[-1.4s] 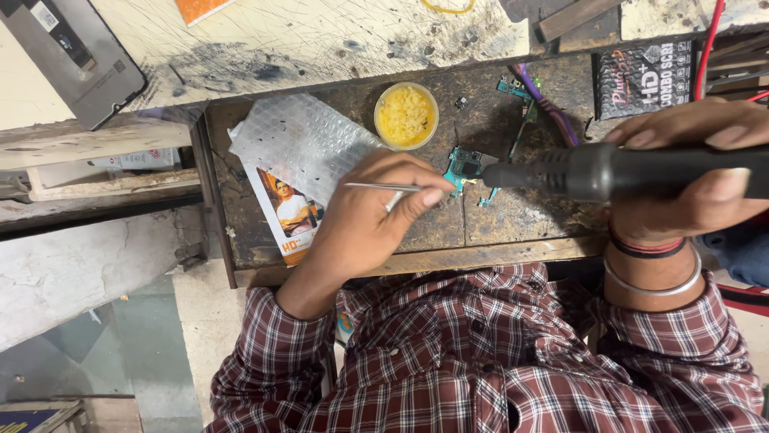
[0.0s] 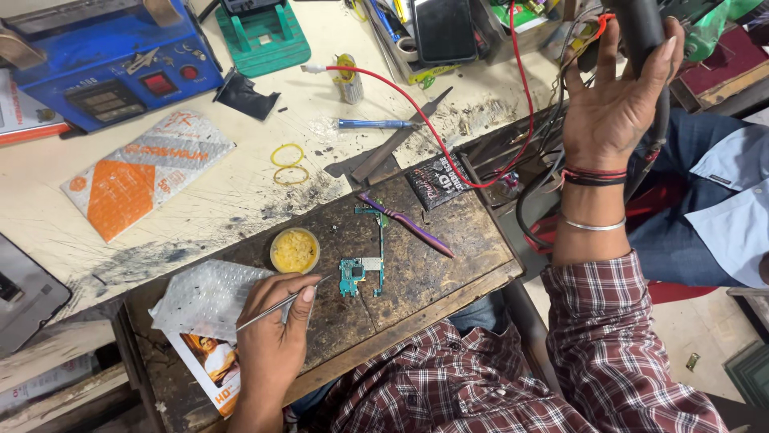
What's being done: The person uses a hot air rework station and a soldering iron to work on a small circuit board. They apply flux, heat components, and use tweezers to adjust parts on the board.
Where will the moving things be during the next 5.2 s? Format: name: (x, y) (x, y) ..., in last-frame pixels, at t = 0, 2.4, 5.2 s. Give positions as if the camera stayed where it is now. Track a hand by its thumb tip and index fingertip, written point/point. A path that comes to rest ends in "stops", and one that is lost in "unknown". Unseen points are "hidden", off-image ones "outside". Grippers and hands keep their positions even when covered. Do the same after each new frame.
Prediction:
black hot air gun: (642, 29) hidden (624, 23)
metal tweezers: (284, 302) (269, 305) (241, 297)
left hand: (311, 287)/(312, 278) (302, 283)/(302, 273) (258, 298)/(253, 330)
right hand: (686, 34)/outside (627, 102)/(611, 100) outside

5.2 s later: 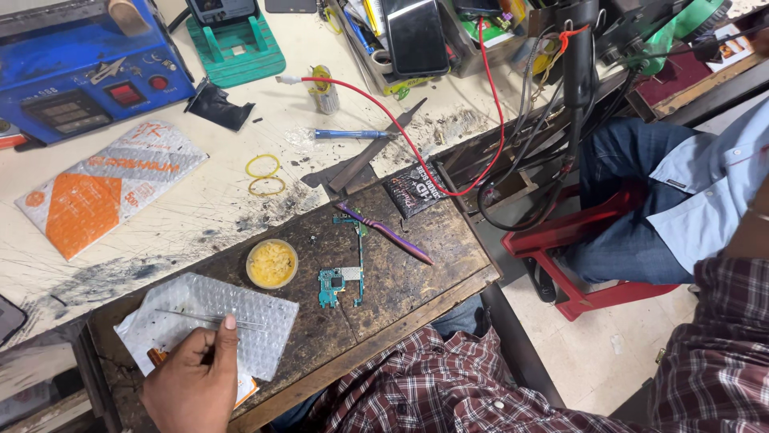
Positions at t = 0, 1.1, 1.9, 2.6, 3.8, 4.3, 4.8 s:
metal tweezers: (209, 319) (209, 319) (209, 319) (209, 319) (209, 319) (218, 338) (265, 350)
green soldering iron: hidden hidden hidden (464, 293) (520, 278) (505, 279) (501, 286)
left hand: (231, 320)/(227, 353) (238, 315)/(228, 345) (246, 308)/(237, 326) (405, 354)/(396, 323) (370, 354)/(362, 321) (202, 343)/(200, 331) (268, 356)/(262, 354)
right hand: outside outside (731, 78)/(674, 96) (472, 309)/(474, 281) (552, 288)/(544, 277) (536, 290)/(537, 283) (533, 298)/(530, 282)

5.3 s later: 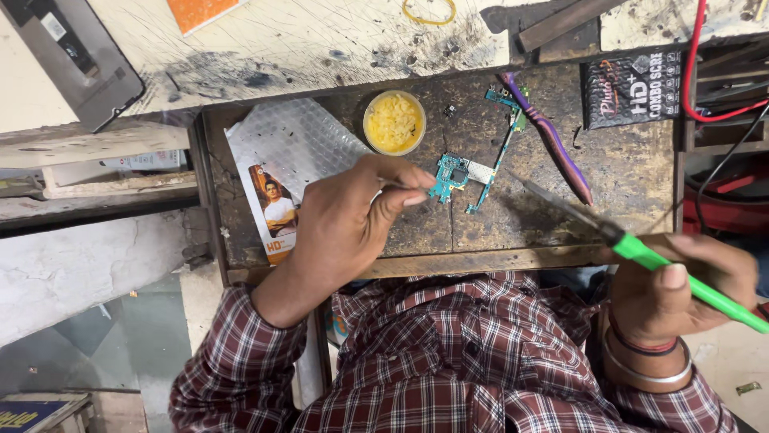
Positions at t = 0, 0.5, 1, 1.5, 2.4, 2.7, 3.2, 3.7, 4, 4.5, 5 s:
metal tweezers: (404, 185) (408, 157) (410, 160) (408, 166) (419, 176) (422, 174) (423, 169) stops
green soldering iron: (637, 251) (621, 249) (603, 219) (613, 217) (616, 226) (615, 223) (609, 259) (587, 271) (580, 271) (573, 272) (571, 272)
teal phone circuit board: (463, 173) (462, 171) (457, 171) (453, 174) (456, 174) (459, 168) (461, 158) stops
left hand: (417, 192)/(409, 179) (418, 163)/(408, 150) (428, 169)/(414, 157) (428, 175)/(416, 161) (441, 191)/(432, 174) (444, 187)/(432, 171) (447, 181)/(434, 165) (444, 181)/(426, 162) (446, 180)/(426, 161) stops
right hand: (680, 271)/(685, 244) (666, 261)/(650, 243) (633, 214)/(614, 213) (656, 221)/(643, 218) (636, 235)/(634, 217) (626, 233)/(634, 220) (609, 261)/(617, 244) (583, 266)/(594, 252) (573, 265)/(582, 251) (565, 263)/(572, 248) (565, 263)/(571, 249)

